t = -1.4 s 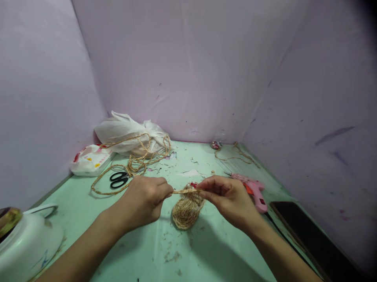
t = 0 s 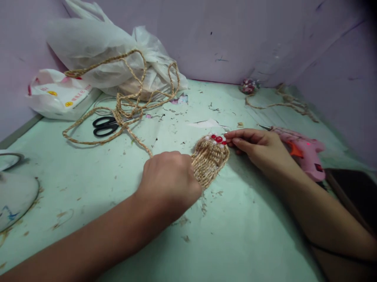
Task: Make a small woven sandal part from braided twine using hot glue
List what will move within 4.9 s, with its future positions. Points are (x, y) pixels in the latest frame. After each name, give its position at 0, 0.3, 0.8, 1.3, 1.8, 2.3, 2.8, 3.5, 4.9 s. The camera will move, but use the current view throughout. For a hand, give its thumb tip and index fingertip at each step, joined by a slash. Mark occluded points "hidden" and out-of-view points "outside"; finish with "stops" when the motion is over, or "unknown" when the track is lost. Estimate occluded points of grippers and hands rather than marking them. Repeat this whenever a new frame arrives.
small woven sandal with beads: (210, 161) (212, 162) (212, 160) (212, 160) (208, 163) (207, 163) (200, 165) stops
long braided twine: (144, 148) (142, 144) (149, 149) (150, 148) (146, 140) (150, 141) (171, 152) (224, 177) (190, 145)
left hand: (186, 173)/(184, 178) (186, 166)/(183, 175) (192, 173)/(190, 176) (191, 174)/(191, 181) (195, 170)/(191, 172) (192, 172)/(187, 178) unknown
right hand: (229, 139)/(224, 137) (229, 141)/(223, 139) (228, 140)/(222, 136) (226, 145)/(216, 147) (228, 148)/(213, 147) (229, 149)/(214, 149) (251, 126)/(240, 122) (245, 159)/(243, 164) (237, 129)/(235, 134)

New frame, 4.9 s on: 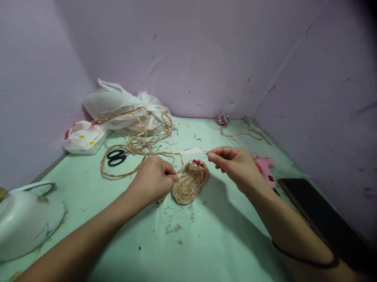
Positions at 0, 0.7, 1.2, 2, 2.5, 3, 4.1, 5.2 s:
small woven sandal with beads: (190, 183) (191, 181) (199, 176) (188, 178) (191, 178) (190, 179) (195, 176) (196, 174)
long braided twine: (179, 168) (163, 153) (171, 154) (177, 156) (168, 159) (167, 159) (170, 158) (164, 158)
left hand: (175, 179)/(175, 186) (193, 174)/(193, 177) (197, 171)/(195, 178) (176, 172)/(176, 173) (176, 188)/(178, 184) (179, 180)/(179, 182) (181, 183)/(178, 187) (188, 176)/(182, 178)
right hand: (205, 157)/(207, 159) (203, 162)/(201, 163) (197, 169)/(198, 169) (199, 168)/(198, 167) (198, 164)/(199, 164) stops

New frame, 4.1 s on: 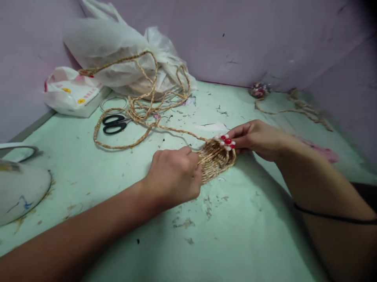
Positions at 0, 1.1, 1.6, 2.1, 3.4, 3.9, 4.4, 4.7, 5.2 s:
small woven sandal with beads: (214, 159) (219, 157) (218, 155) (206, 157) (230, 80) stops
long braided twine: (183, 132) (175, 131) (180, 128) hidden (231, 183) (233, 197) (209, 219) (189, 198) (206, 211)
left hand: (196, 167)/(190, 170) (208, 159)/(198, 159) (204, 152)/(201, 158) unknown
right hand: (221, 147)/(224, 143) (221, 146)/(224, 143) (224, 143)/(220, 140) (227, 139)/(217, 135) (245, 194)/(206, 187) (244, 213)/(217, 203) (225, 231)/(217, 236) (215, 213)/(209, 223) (212, 209)/(202, 209)

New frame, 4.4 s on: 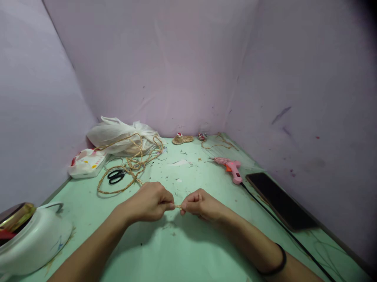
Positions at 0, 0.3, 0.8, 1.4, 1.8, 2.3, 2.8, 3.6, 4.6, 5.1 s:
long braided twine: (177, 207) (168, 202) (178, 208) (185, 193) (189, 190) (189, 192) (186, 190) (182, 193) stops
left hand: (172, 205)/(167, 215) (158, 197)/(157, 203) (184, 207)/(177, 218) (184, 196)/(183, 210) (185, 198)/(180, 212) (184, 199)/(179, 212) (182, 196)/(179, 207) (180, 193)/(183, 196) (170, 197)/(170, 202) (167, 196)/(169, 199)
right hand: (183, 208)/(182, 214) (182, 206)/(181, 214) (182, 207)/(178, 211) (184, 186)/(184, 192) (191, 179)/(191, 184) (197, 175)/(197, 177) (204, 169)/(202, 171) (188, 192)/(183, 193) (187, 197)/(185, 193) (193, 193)/(192, 197)

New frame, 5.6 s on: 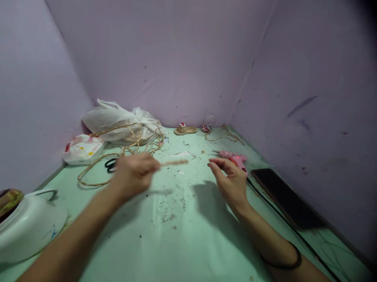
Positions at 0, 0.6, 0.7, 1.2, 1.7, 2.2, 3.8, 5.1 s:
long braided twine: (183, 189) (184, 191) (183, 190) (183, 190) (187, 189) (186, 190) (181, 190) (172, 196)
pink hot glue gun: (236, 160) (236, 160) (236, 160) (236, 160) (236, 160) (234, 160) (216, 195) (223, 179)
right hand: (211, 165)/(208, 164) (198, 190)/(192, 192) (198, 189)/(191, 193) (200, 196)/(190, 198) (217, 180)/(211, 180) (235, 169)/(239, 173) (218, 207)/(214, 199) (225, 189)/(219, 192)

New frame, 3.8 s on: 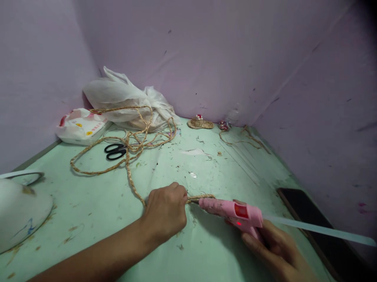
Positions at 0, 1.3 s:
long braided twine: (193, 199) (181, 205)
pink hot glue gun: (237, 214) (252, 197)
left hand: (181, 197)/(182, 204) (136, 132)/(136, 131)
right hand: (241, 234)/(234, 218) (259, 215)/(246, 214)

